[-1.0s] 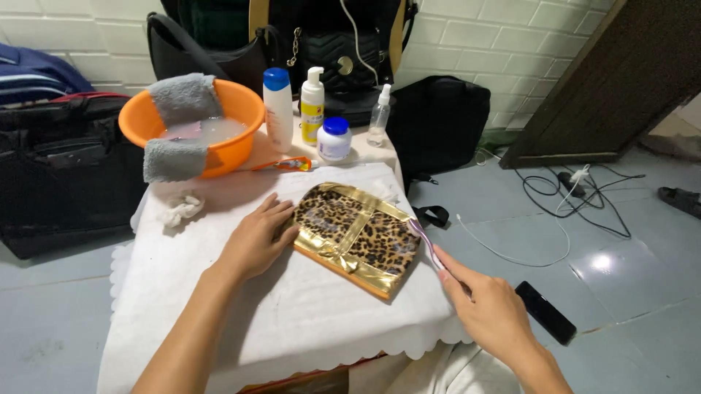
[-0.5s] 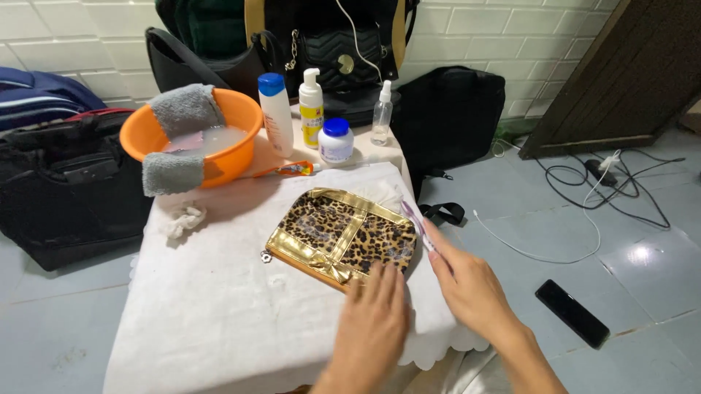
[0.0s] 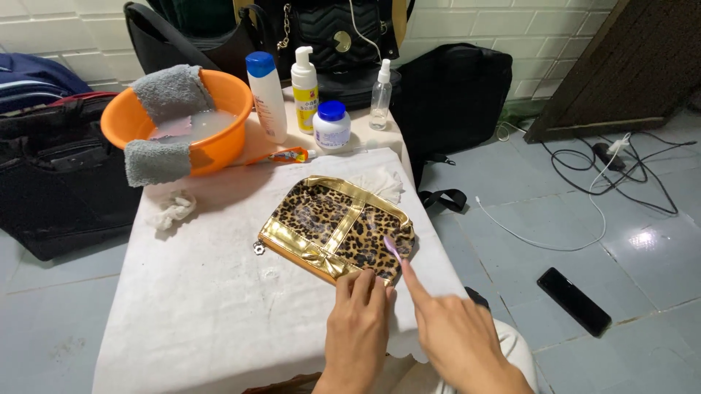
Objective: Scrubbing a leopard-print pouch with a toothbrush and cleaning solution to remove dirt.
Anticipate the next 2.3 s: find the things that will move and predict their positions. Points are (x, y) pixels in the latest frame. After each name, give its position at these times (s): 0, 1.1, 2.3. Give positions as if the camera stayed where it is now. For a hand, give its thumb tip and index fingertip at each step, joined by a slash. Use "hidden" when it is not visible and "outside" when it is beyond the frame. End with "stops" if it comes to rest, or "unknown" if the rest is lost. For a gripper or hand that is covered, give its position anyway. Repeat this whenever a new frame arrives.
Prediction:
purple and white toothbrush: (401, 260) (418, 280) (403, 276)
left hand: (390, 294)/(384, 286) (367, 271)/(360, 280) (366, 275)/(362, 279)
right hand: (425, 308)/(411, 260) (433, 320)/(421, 282) (425, 320)/(413, 277)

